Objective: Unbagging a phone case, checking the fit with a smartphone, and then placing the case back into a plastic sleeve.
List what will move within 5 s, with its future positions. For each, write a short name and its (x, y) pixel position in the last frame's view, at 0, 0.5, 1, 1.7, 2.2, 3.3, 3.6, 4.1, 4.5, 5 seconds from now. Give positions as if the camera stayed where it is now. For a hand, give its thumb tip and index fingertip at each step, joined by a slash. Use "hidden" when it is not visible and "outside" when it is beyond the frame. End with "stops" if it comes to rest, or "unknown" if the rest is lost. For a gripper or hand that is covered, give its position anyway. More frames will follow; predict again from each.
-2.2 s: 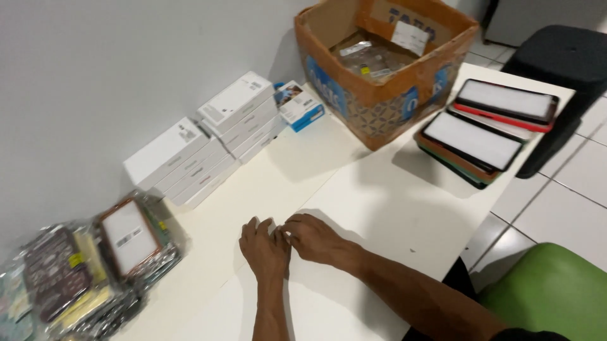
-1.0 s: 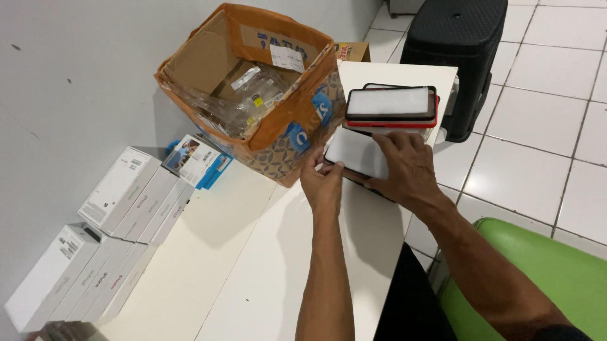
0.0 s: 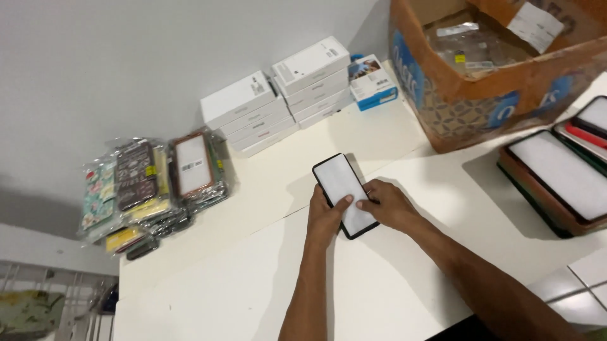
black phone case: (345, 195) (303, 197) (282, 191) (277, 191) (271, 185) stops
white foam insert: (345, 194) (303, 196) (281, 191) (277, 191) (272, 185) hidden hidden hidden hidden hidden
left hand: (353, 194)/(339, 185) (296, 191)/(300, 182) (270, 188)/(285, 189) (266, 185)/(281, 191) (262, 186)/(275, 184) (269, 184)/(269, 179) (270, 186)/(269, 182) stops
right hand: (360, 203)/(362, 192) (305, 174)/(312, 170) (298, 175)/(299, 158) (296, 178)/(296, 157) (285, 188)/(292, 167) (287, 177)/(278, 182) stops

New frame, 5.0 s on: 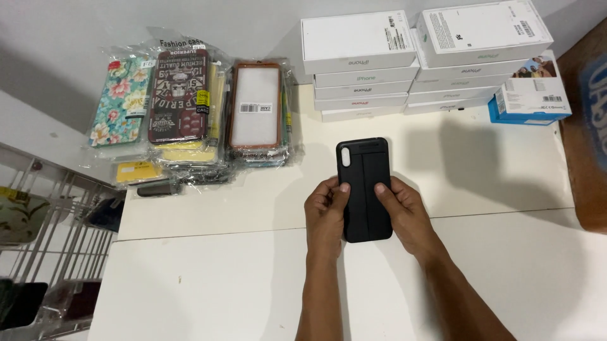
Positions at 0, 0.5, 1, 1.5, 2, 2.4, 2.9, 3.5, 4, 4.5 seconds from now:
black phone case: (364, 189) (363, 190) (362, 190) (361, 191) (361, 192) (361, 192) (359, 192) (358, 193) (369, 182) (359, 170)
left hand: (348, 183)/(349, 178) (345, 182)/(350, 178) (346, 182)/(349, 180) (345, 183)/(347, 182) (344, 184)/(345, 185) (346, 183)/(345, 186) (344, 181)/(344, 187) (342, 183)/(343, 188) (354, 183)/(331, 174) (356, 180)/(369, 171)
right hand: (378, 180)/(362, 181) (377, 181)/(360, 182) (376, 181)/(360, 184) (376, 182)/(359, 182) (375, 183)/(359, 182) (373, 181)/(357, 181) (374, 182)/(357, 183) (372, 184)/(356, 188) (385, 175)/(366, 175) (369, 193)/(369, 173)

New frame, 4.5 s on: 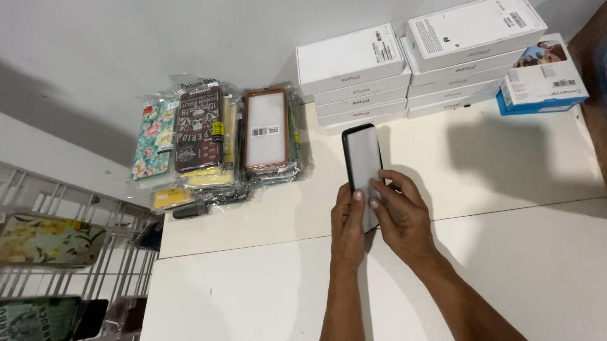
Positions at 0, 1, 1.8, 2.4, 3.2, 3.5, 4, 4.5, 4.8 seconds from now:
black phone case: (361, 177) (358, 189) (393, 191) (381, 190) (358, 183) (351, 180) stops
white foam insert: (365, 176) hidden (392, 192) (383, 207) (457, 195) (463, 189) (444, 187) (431, 166) (431, 163)
left hand: (357, 187)/(372, 178) (341, 188)/(377, 183) (370, 192)/(380, 187) (356, 193)/(369, 192) (336, 189)/(350, 187) (328, 187)/(342, 183) (336, 186)/(338, 179) (345, 190)/(338, 178) (344, 191)/(337, 178)
right hand: (374, 199)/(372, 179) (375, 206)/(360, 200) (385, 198)/(418, 151) (396, 190)/(414, 186) (457, 172)/(448, 154) (455, 168)/(441, 163) (447, 169)/(424, 151) (435, 174)/(424, 152) (435, 172)/(425, 152)

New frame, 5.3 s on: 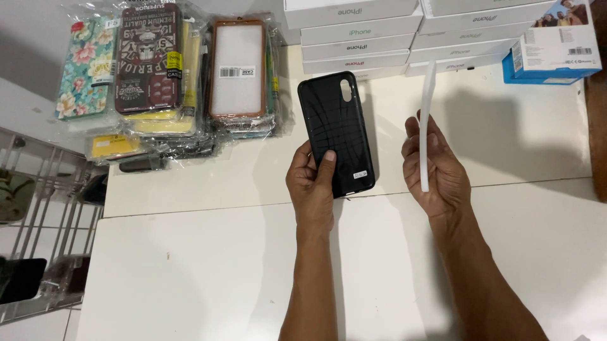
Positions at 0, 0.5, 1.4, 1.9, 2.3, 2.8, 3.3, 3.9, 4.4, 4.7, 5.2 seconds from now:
black phone case: (337, 134) (336, 134) (347, 143) (362, 148) (362, 146) (365, 148) (362, 152) (367, 164) (364, 170) (367, 172) (370, 170)
white foam insert: (426, 128) (423, 128) (388, 142) (376, 146) (366, 151) (366, 153) (363, 156) (368, 168) (366, 175) (368, 175) (372, 173)
left hand: (330, 152)/(323, 136) (330, 152)/(323, 137) (337, 151)/(339, 142) (344, 152)/(356, 145) (343, 152)/(353, 146) (342, 152)/(351, 147) (350, 155)/(353, 143) (351, 156)/(359, 160) (341, 149)/(353, 159) (344, 153)/(352, 155) (363, 174)/(346, 138)
right hand: (429, 137)/(421, 114) (427, 138)/(420, 115) (407, 143)/(421, 126) (393, 146)/(407, 136) (380, 152)/(394, 138) (386, 152)/(398, 129) (382, 154)/(395, 127) (384, 148)/(386, 134) (377, 151)/(378, 139) (380, 151)/(380, 140) (385, 148)/(389, 139)

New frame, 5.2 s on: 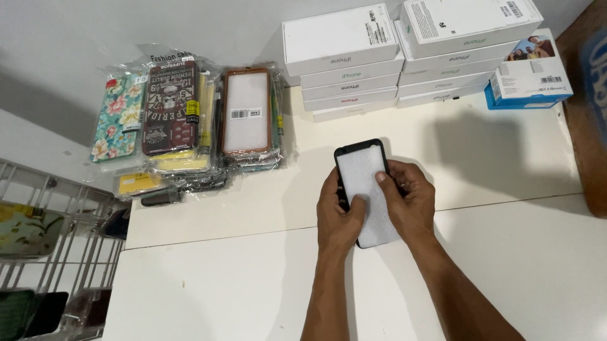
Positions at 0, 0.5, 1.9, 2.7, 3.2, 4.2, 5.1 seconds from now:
taped Oasis cardboard box: (584, 114) (584, 114) (584, 114) outside outside outside outside
left hand: (361, 198)/(344, 166) (358, 193)/(340, 160) (357, 196)/(351, 175) outside outside outside outside
right hand: (381, 173)/(384, 165) (382, 174)/(385, 166) (381, 177)/(387, 169) outside outside outside outside

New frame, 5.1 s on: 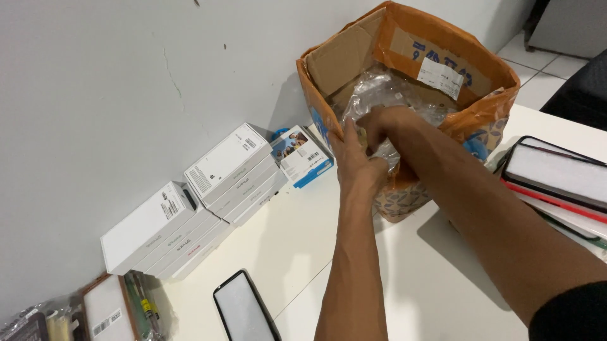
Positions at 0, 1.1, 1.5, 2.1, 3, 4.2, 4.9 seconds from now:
white foam insert: (245, 310) (245, 310) (245, 310) (245, 310) (245, 310) (245, 310) (239, 297)
clear plastic sleeve with barcode and yellow label: hidden (402, 89) (418, 69) (377, 98) (388, 92) (235, 265) outside
taped Oasis cardboard box: (408, 112) (403, 111) (403, 110) (387, 111) stops
left hand: (371, 165)/(346, 116) (370, 167)/(350, 118) (375, 163)/(348, 119) (369, 129)/(361, 120) (388, 115)/(385, 95) (200, 278)/(206, 275) outside
right hand: (369, 157)/(361, 123) (411, 82)/(391, 37) (435, 67)/(410, 40) (405, 102)/(396, 93) (386, 109)/(393, 83) (248, 242)/(239, 244) outside/(237, 317)

